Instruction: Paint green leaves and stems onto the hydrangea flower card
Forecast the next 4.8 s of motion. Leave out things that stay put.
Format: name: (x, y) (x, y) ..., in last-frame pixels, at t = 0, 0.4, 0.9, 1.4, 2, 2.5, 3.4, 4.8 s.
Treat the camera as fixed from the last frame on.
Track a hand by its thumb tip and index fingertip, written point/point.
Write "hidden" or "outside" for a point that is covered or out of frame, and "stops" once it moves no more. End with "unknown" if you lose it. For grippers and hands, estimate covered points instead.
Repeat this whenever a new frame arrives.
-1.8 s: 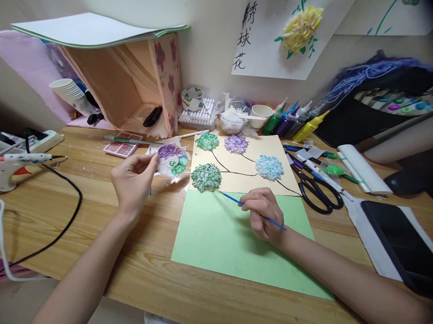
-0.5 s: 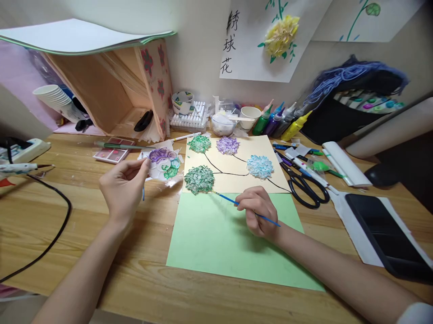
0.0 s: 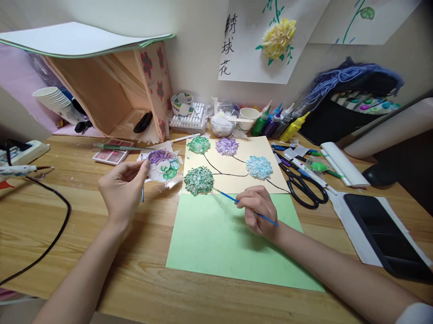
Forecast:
thin blue paintbrush: (244, 205) (247, 195) (244, 172) (240, 189) (138, 196) (130, 184) (132, 172) (132, 172)
flower-shaped paint palette: (163, 166) (160, 164) (146, 172) (139, 191) (127, 171) (121, 166) stops
cream hydrangea flower card: (233, 166) (233, 166) (233, 166) (233, 166) (233, 166) (233, 166) (233, 166) (266, 141)
left hand: (149, 163)/(146, 160) (147, 162)/(144, 160) (132, 171)/(130, 174) (126, 194)/(125, 196) (115, 171)/(113, 172) (87, 177)/(97, 174) (174, 182)/(174, 185) (210, 215)/(226, 211)
right hand: (246, 205)/(238, 209) (250, 198)/(242, 198) (249, 186)/(237, 181) (247, 197)/(230, 190) (154, 206)/(142, 200) (140, 196)/(142, 189) (303, 172)/(291, 172) (309, 201)/(297, 198)

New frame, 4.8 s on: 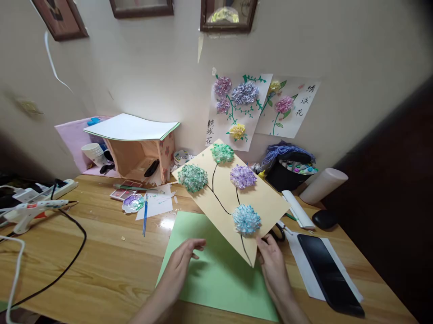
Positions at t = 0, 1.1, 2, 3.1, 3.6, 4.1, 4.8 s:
cream hydrangea flower card: (230, 193) (195, 225) (201, 235) stops
white marker pen: hidden hidden hidden hidden (274, 210) (267, 205) (230, 241)
left hand: (191, 241)/(204, 242) (175, 203)/(167, 207) (191, 204)/(185, 201) (188, 193)/(189, 197) (171, 202)/(182, 198) (165, 214)/(176, 216) (216, 243)/(211, 245)
right hand: (256, 237)/(255, 235) (250, 258)/(242, 258) (276, 230)/(270, 232) (267, 223)/(266, 225) (271, 202)/(271, 203) (259, 193)/(260, 191) (236, 246)/(231, 245)

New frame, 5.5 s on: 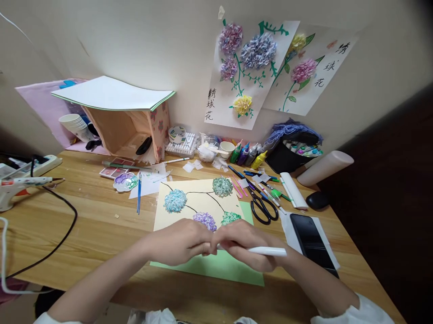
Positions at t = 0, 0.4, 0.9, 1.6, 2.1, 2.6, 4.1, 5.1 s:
white marker pen: (254, 250) (275, 187) (202, 176) (204, 178) (204, 179) (263, 205) (266, 225) (256, 244)
left hand: (213, 248)/(208, 262) (145, 178)/(147, 189) (153, 183)/(155, 191) (155, 184)/(157, 193) (155, 184)/(156, 194) (150, 181)/(154, 188) (211, 205)/(211, 204) (230, 233)/(221, 244)
right hand: (225, 250)/(211, 260) (249, 179)/(250, 178) (197, 181)/(195, 182) (199, 184)/(198, 183) (197, 184)/(198, 183) (251, 198)/(248, 200) (254, 217)/(252, 214) (243, 242)/(240, 242)

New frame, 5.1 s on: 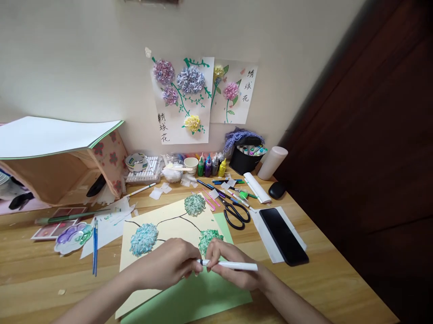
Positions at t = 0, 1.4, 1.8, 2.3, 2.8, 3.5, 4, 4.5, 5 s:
flower-shaped paint palette: (73, 238) (82, 241) (77, 244) (83, 239) (86, 272) (76, 274) (68, 275) (123, 254) (143, 246)
cream hydrangea flower card: (169, 238) (169, 238) (169, 238) (169, 238) (168, 248) (157, 254) (173, 230) (46, 117) (48, 140)
left hand: (202, 263)/(195, 281) (61, 249)/(68, 254) (57, 252)/(65, 254) (58, 254)/(61, 252) (60, 289)/(64, 286) unknown
right hand: (214, 269)/(213, 270) (94, 257)/(103, 254) (126, 236)/(130, 241) (225, 205)/(225, 208) (215, 215)/(212, 219) (195, 225)/(200, 224) (215, 206)/(218, 203) (115, 115)/(117, 116) (103, 125)/(108, 127)

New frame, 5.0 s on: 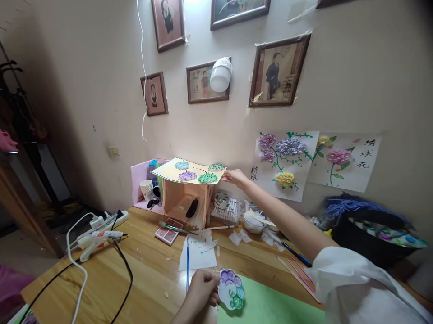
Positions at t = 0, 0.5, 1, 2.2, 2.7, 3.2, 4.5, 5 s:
flower-shaped paint palette: (231, 290) (257, 278) (263, 280) (275, 294) stops
green paint squeeze bottle: (291, 227) (291, 227) (291, 227) (292, 224) (290, 226) (312, 239) (296, 274) (292, 274)
left hand: (227, 275)/(221, 288) (251, 267)/(246, 278) (248, 260)/(249, 272) (249, 262)/(252, 279) (251, 266)/(253, 281) (258, 280)/(255, 296) (300, 287)/(292, 282) (291, 282)/(283, 283)
right hand: (222, 167)/(221, 169) (302, 232)/(292, 233) (301, 249)/(297, 250) (289, 229)/(292, 222) (288, 228)/(290, 225) (311, 241)/(307, 233) (282, 267)/(302, 272) (278, 269)/(300, 272)

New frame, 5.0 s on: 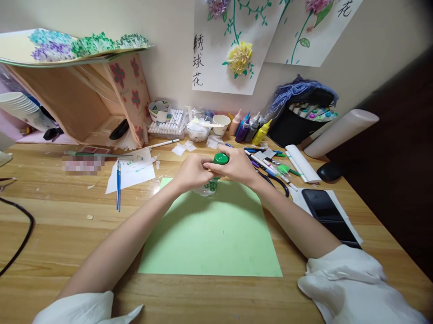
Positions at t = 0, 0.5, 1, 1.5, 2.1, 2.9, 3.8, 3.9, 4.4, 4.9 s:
left hand: (216, 173)/(209, 176) (214, 172)/(207, 176) (213, 172)/(206, 176) (213, 172)/(205, 175) (219, 173)/(212, 176) (225, 163)/(221, 164) (224, 170)/(205, 174) stops

